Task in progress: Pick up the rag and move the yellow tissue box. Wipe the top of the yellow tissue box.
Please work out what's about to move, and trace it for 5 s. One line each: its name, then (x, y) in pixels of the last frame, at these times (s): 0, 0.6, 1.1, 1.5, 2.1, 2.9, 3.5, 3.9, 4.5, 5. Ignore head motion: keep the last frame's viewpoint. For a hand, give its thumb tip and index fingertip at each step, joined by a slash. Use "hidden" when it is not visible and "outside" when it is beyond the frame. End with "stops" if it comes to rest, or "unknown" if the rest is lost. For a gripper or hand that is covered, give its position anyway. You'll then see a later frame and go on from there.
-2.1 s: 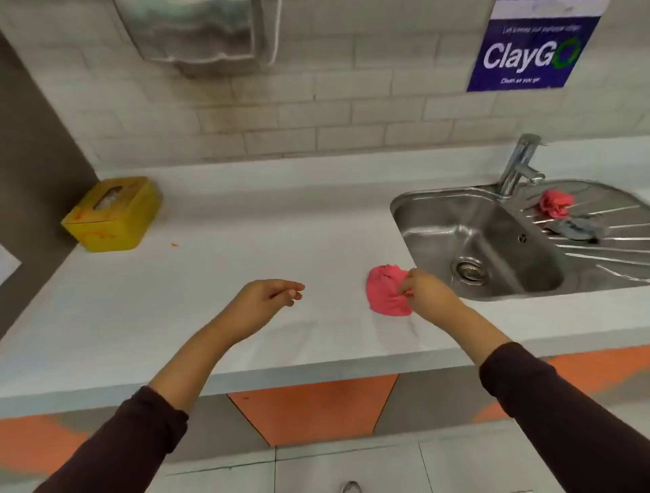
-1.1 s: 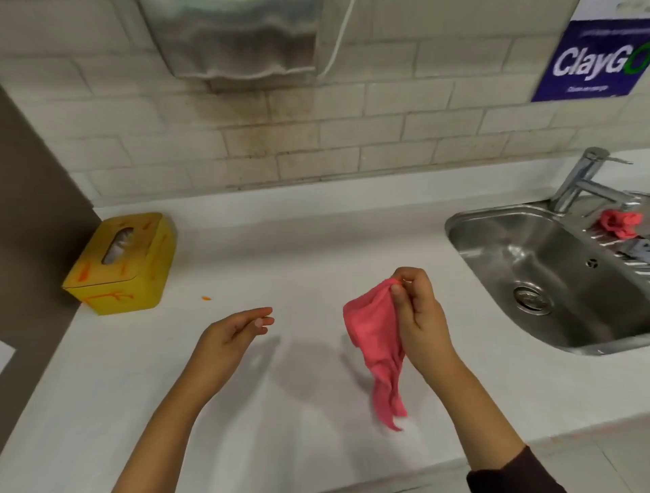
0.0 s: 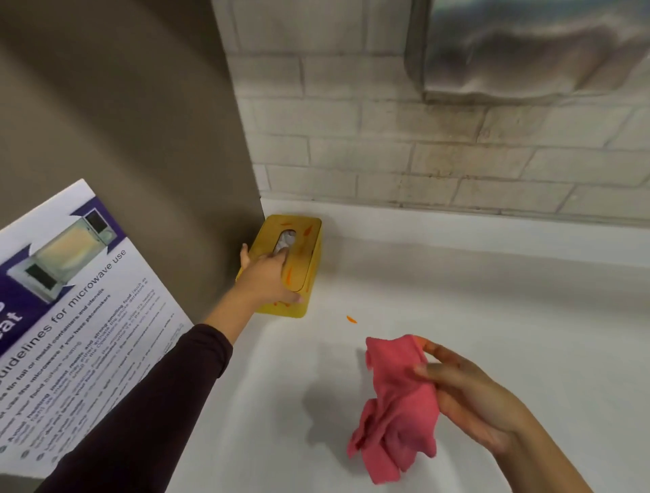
pink rag: (398, 407) (415, 464) (435, 470) (414, 484) (373, 419) (325, 409) (331, 424) (336, 432) (332, 468) (326, 492)
yellow tissue box: (284, 262) (278, 338) (280, 409) (281, 414) (277, 412) (279, 407) (279, 399) stops
left hand: (307, 298)/(289, 251) (309, 395)/(281, 336) outside/(276, 411) outside/(277, 415) outside/(282, 421) outside/(284, 410) (310, 491)/(280, 407) (306, 488)/(282, 406) (309, 492)/(279, 410) (313, 486)/(275, 407)
right hand: (412, 371)/(395, 350) (426, 409)/(405, 419) (431, 403)/(408, 413) (423, 449)/(406, 435) (397, 365)/(377, 366) (335, 359)/(330, 363) (326, 370)/(331, 377) (324, 373)/(331, 384) (319, 405)/(326, 413) (312, 420)/(322, 426)

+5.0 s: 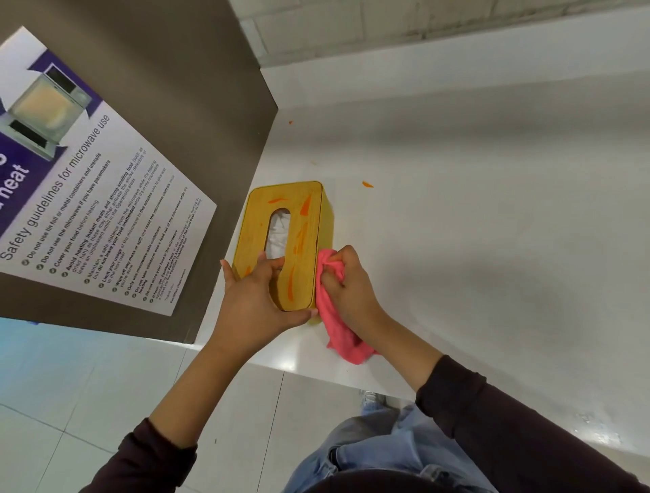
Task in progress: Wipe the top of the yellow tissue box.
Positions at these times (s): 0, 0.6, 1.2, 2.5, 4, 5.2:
pink rag: (336, 317) (338, 332) (340, 332) (345, 229) (351, 263) (336, 266)
left hand: (320, 309)/(285, 256) (322, 309)/(287, 252) (321, 308)/(285, 253) (316, 329)/(302, 262) (314, 330)/(299, 262) (313, 326)/(292, 264)
right hand: (321, 266)/(328, 268) (327, 271)/(331, 274) (324, 271)/(330, 274) (335, 217)/(320, 205) (319, 232)/(313, 232) (313, 252)/(314, 248)

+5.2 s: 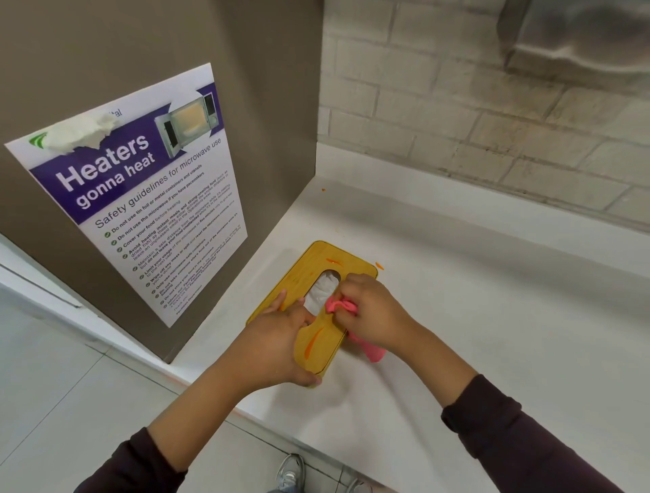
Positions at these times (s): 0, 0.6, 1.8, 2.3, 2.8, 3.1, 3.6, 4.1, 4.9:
pink rag: (355, 330) (360, 351) (360, 297) (347, 292) (342, 289) (345, 292) (339, 299) (372, 327) (314, 340)
yellow tissue box: (316, 303) (314, 304) (305, 306) (302, 305) (300, 307) (300, 307) (297, 307) (304, 306) (302, 305)
left hand: (326, 381)/(318, 316) (324, 383)/(320, 319) (324, 382)/(316, 315) (319, 383)/(312, 317) (320, 380)/(315, 317) (320, 379)/(316, 317) (320, 378)/(316, 320) (312, 371)/(247, 284) (328, 376)/(237, 294)
right hand: (338, 311)/(339, 308) (337, 320)/(333, 319) (325, 258)/(319, 259) (317, 251)/(314, 257) (307, 252)/(306, 256) (307, 259)/(306, 261) (302, 259)/(304, 262) (355, 275)/(356, 277) (311, 334)/(305, 304)

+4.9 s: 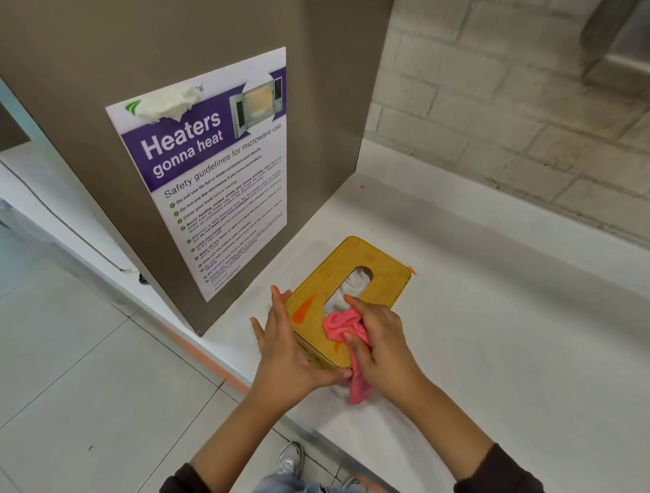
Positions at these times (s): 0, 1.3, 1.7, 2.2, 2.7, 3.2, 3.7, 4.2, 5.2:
pink rag: (346, 335) (360, 369) (355, 381) (379, 402) (404, 349) (415, 345) (486, 318) (511, 338) (443, 349)
yellow tissue box: (345, 300) (348, 301) (348, 300) (351, 302) (361, 304) stops
left hand: (361, 374)/(278, 280) (359, 375)/(279, 283) (358, 377)/(279, 283) (357, 379)/(280, 282) (376, 364)/(371, 348) (402, 360)/(389, 351) (490, 251)/(504, 257) (542, 286)/(556, 293) (342, 307)/(327, 267)
right hand: (345, 330)/(341, 299) (350, 353)/(344, 353) (341, 355)/(335, 360) (355, 355)/(350, 361) (437, 304)/(422, 301) (445, 315)/(433, 299) (459, 377)/(479, 331) (505, 361)/(461, 333) (445, 355)/(439, 318)

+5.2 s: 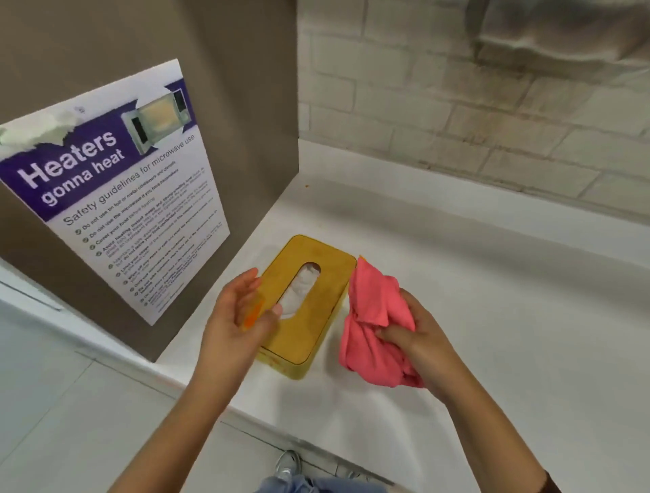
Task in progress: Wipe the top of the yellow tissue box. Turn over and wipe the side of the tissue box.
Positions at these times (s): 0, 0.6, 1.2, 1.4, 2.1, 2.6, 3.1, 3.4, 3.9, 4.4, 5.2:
pink rag: (377, 325) (266, 286) (254, 291) (252, 302) (247, 305) (255, 313) (253, 321) (253, 323) (299, 335) (410, 354) (424, 309)
yellow tissue box: (300, 303) (283, 298) (284, 295) (284, 294) (281, 296) (280, 295) (281, 294) (281, 294) (284, 299) (293, 297) (328, 313)
left hand: (279, 304)/(259, 267) (317, 357)/(213, 299) (315, 356)/(213, 302) (315, 357)/(212, 303) (314, 357)/(211, 303) (311, 358)/(210, 303) (310, 362)/(210, 302) (311, 363)/(212, 301) (314, 361)/(211, 299) (323, 354)/(299, 304) (311, 301)/(316, 267)
right hand: (379, 330)/(369, 297) (260, 281)/(267, 259) (261, 291)/(249, 280) (253, 304)/(248, 290) (261, 312)/(230, 298) (269, 332)/(234, 308) (272, 350)/(237, 327) (274, 352)/(238, 332) (313, 347)/(281, 331) (425, 322)/(385, 319) (419, 295)/(419, 266)

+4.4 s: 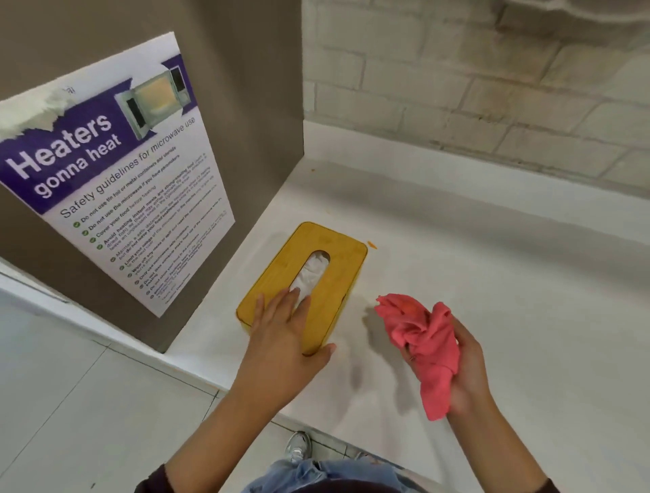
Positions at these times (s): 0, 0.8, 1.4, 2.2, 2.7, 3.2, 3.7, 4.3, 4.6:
pink rag: (425, 344) (441, 299) (365, 303) (445, 340) (448, 327) (376, 262) (358, 271) (369, 262) (364, 276)
yellow tissue box: (304, 288) (335, 304) (334, 304) (342, 311) (347, 305) (329, 310) (323, 298) (329, 298) (330, 299)
left hand: (335, 344)/(309, 294) (322, 291)/(327, 256) (324, 284)/(334, 256) (368, 286)/(331, 241) (338, 283)/(350, 244) (328, 277)/(341, 247) (318, 269)/(330, 242) (322, 269)/(336, 242) (327, 271)/(341, 244)
right hand: (440, 311)/(398, 308) (436, 284)/(435, 254) (370, 316)/(347, 282) (464, 326)/(443, 298) (460, 312)/(445, 282) (376, 291)/(363, 250) (360, 307)/(347, 275) (374, 294)/(363, 264) (371, 311)/(355, 282)

